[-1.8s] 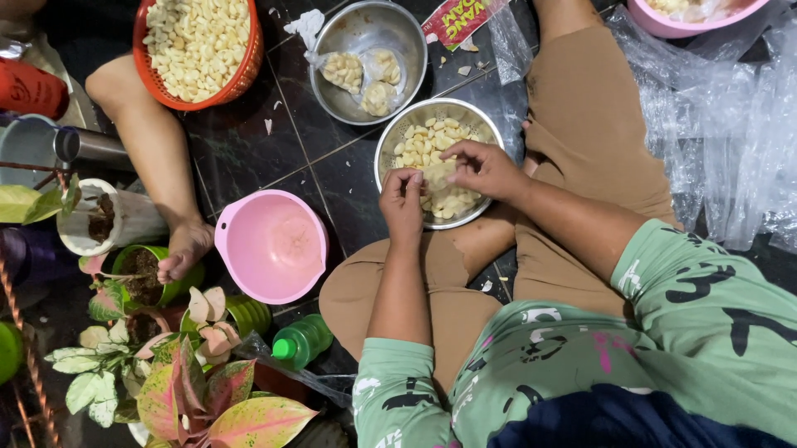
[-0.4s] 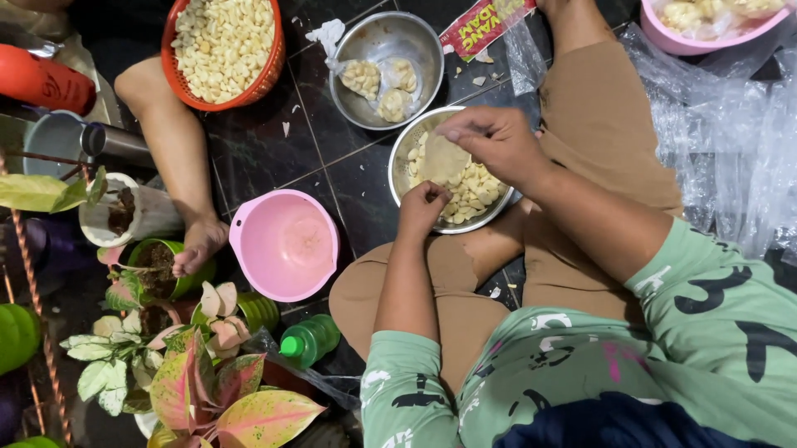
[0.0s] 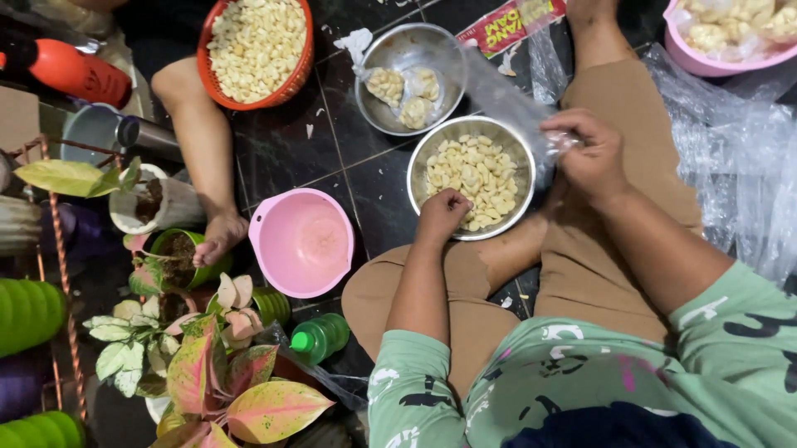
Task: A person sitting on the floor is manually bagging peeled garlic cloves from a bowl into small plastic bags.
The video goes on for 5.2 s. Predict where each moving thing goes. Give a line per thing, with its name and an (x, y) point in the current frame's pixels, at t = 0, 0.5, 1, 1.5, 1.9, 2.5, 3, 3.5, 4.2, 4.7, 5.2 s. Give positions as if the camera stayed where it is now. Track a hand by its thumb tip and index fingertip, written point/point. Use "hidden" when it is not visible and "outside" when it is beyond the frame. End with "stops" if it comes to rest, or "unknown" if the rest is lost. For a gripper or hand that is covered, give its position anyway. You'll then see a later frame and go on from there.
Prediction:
clear plastic bag of garlic: (511, 106) (530, 95) (527, 91) (529, 93) (532, 93) (535, 99) (529, 92) (527, 89) (533, 84) (540, 48) (542, 40)
left hand: (467, 207)/(465, 206) (441, 188)/(427, 175) (420, 185)/(389, 172) (497, 246)/(486, 245) (638, 371)/(646, 365) (740, 336)/(744, 317) (696, 336)/(716, 321) (637, 360)/(653, 360) (571, 369)/(554, 364) (536, 290)/(543, 287) (540, 298)/(536, 294)
right hand: (549, 137)/(542, 127) (559, 127)/(555, 115) (563, 119)/(561, 109) (565, 117)/(561, 108) (574, 119)/(566, 111) (576, 118)/(568, 113) (575, 111)/(570, 107) (573, 109)/(568, 104) (578, 109)/(572, 102) (574, 106)/(567, 87) (556, 112)/(571, 76)

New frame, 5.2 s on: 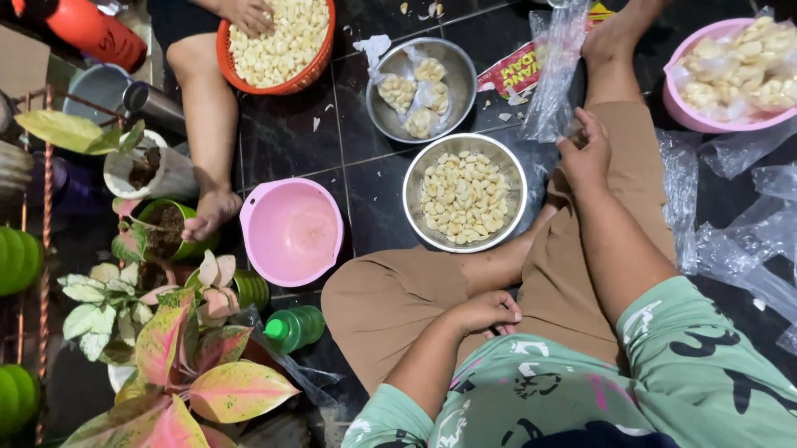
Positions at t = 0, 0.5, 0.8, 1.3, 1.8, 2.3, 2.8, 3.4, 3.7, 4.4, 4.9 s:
clear plastic bag of garlic: (555, 72) (527, 80) stops
clear plastic bag of garlic: (421, 122) (421, 122) (421, 122) (444, 105) (487, 228) (484, 226) (492, 223) (481, 230) (488, 235) (473, 229) (490, 239)
left hand: (520, 316)/(517, 312) (366, 204)/(360, 197) (441, 156)/(430, 139) (431, 102)/(431, 103) (481, 228)/(482, 219) (471, 231)/(468, 213) (478, 242)/(453, 203) (478, 231)/(477, 210) (483, 238)/(483, 221) (451, 214)/(458, 219) (474, 223)/(486, 226)
right hand: (559, 141)/(577, 109) (561, 142)/(570, 122) (558, 141)/(565, 126) (554, 143)/(558, 130) (481, 236)/(471, 214) (492, 217)/(480, 210) (493, 201)/(486, 204) (479, 224)/(482, 195) (508, 182)/(505, 192) (487, 215)/(489, 207) (510, 178)/(512, 179)

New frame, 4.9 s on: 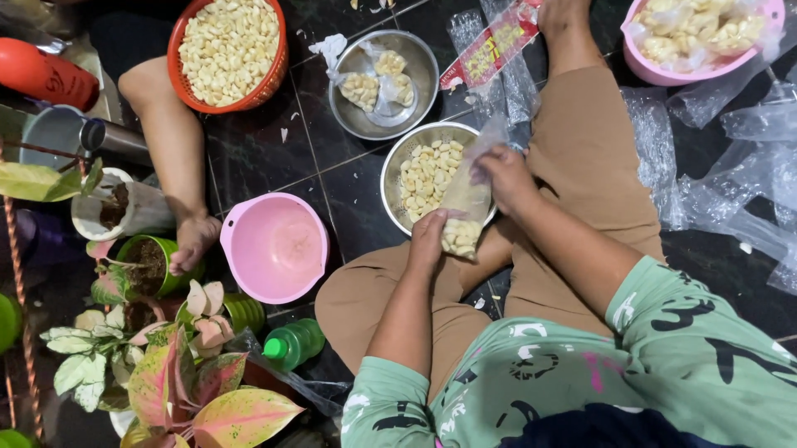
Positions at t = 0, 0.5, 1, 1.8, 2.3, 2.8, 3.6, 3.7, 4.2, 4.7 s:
clear plastic bag of garlic: (463, 224) (453, 225) (437, 215) (504, 143) (516, 135) (515, 143) (446, 185) (444, 185) (446, 191) (453, 208)
left hand: (446, 210)/(459, 211) (433, 208)/(443, 200) (427, 210)/(417, 193) (349, 206)/(351, 198) (451, 215)/(442, 196) (457, 220)/(449, 210) (449, 205)/(439, 195) (438, 198)/(433, 188) (428, 195)/(430, 192) (434, 196)/(441, 193)
right hand: (474, 158)/(476, 159) (552, 113)/(514, 132) (445, 233)/(445, 197) (522, 135)/(528, 134) (536, 123)/(543, 123) (528, 130)/(541, 122) (457, 207)/(452, 169) (464, 199)/(457, 173) (464, 190)/(466, 188) (464, 191)/(466, 189)

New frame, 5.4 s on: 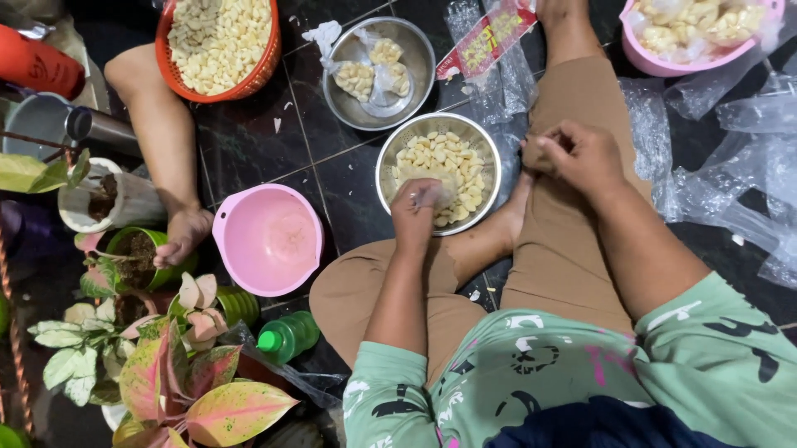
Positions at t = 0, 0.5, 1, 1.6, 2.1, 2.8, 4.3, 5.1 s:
clear plastic bag of garlic: (430, 190) (430, 182) (453, 152) (493, 41) (504, 55) stops
clear plastic bag of garlic: (396, 78) (396, 78) (396, 78) (396, 78) (391, 76) (383, 79) (465, 303) (509, 281)
left hand: (436, 188)/(439, 185) (425, 168)/(431, 163) (457, 199)/(464, 172) (460, 210)/(442, 184) (466, 209)/(447, 180) (443, 181)/(397, 157) (452, 268)/(451, 251) (494, 263)/(485, 244)
right hand: (543, 147)/(548, 141) (530, 143)/(539, 143) (518, 161)/(499, 174) (502, 106)/(507, 93) (410, 98)/(420, 88) (418, 72)/(412, 73) (565, 280)/(541, 226) (478, 235)/(462, 233)

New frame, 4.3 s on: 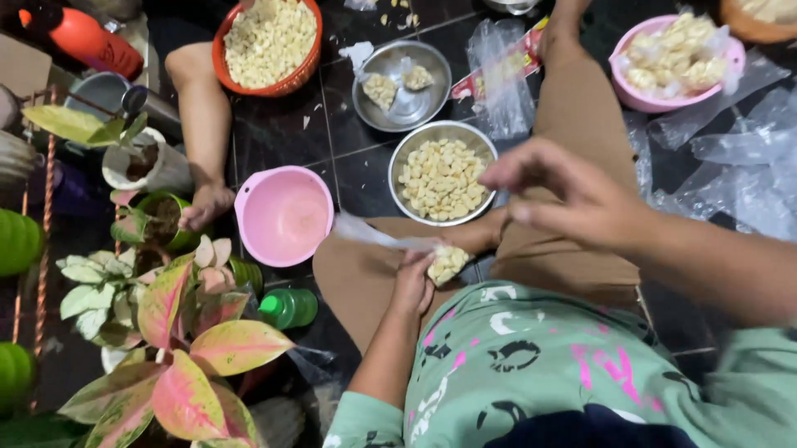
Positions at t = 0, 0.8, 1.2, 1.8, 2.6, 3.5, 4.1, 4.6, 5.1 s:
clear plastic bag of garlic: (438, 259) (479, 259) (462, 250) (458, 247) (461, 234) (467, 234) (407, 224) (404, 216) (453, 219)
left hand: (435, 253)/(436, 241) (474, 262)/(468, 247) (453, 243)/(454, 243) (439, 237)/(447, 242) (455, 240)/(448, 227) (467, 252)/(449, 228) (391, 232)/(383, 225) (400, 232)/(382, 209) (459, 238)/(446, 208)
right hand: (514, 234)/(498, 191) (460, 230)/(448, 230) (461, 235)/(461, 224) (480, 210)/(474, 211) (474, 220)/(476, 222) (495, 184)/(491, 180) (549, 175)/(552, 171) (544, 174)/(545, 171) (460, 232)/(456, 216)

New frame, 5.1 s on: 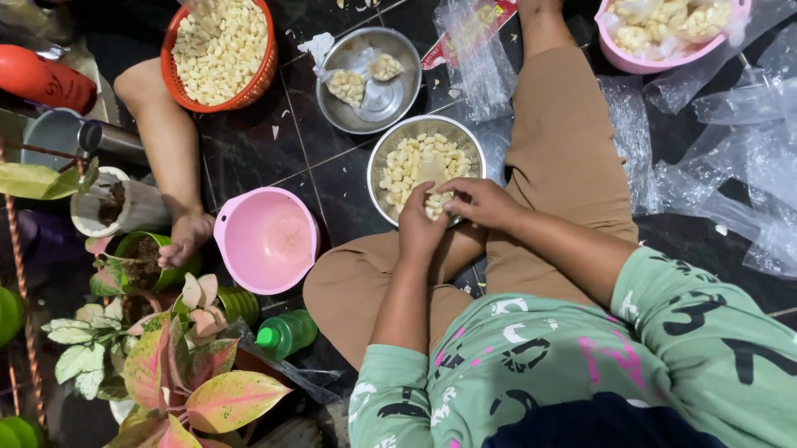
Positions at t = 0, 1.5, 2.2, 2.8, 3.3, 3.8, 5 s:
clear plastic bag of garlic: (436, 199) (436, 198) (404, 182) (407, 168) (420, 151) (459, 38) (460, 70)
left hand: (447, 213)/(430, 182) (426, 196)/(423, 198) (421, 199)/(402, 178) (409, 192)/(404, 188) (411, 195)/(405, 184) (427, 205)/(420, 181) (378, 188)/(378, 180)
right hand: (448, 207)/(441, 189) (442, 209)/(437, 186) (405, 170)/(402, 169) (406, 143)/(406, 144) (411, 115)/(411, 118) (478, 37)/(474, 33) (410, 167)/(417, 157)

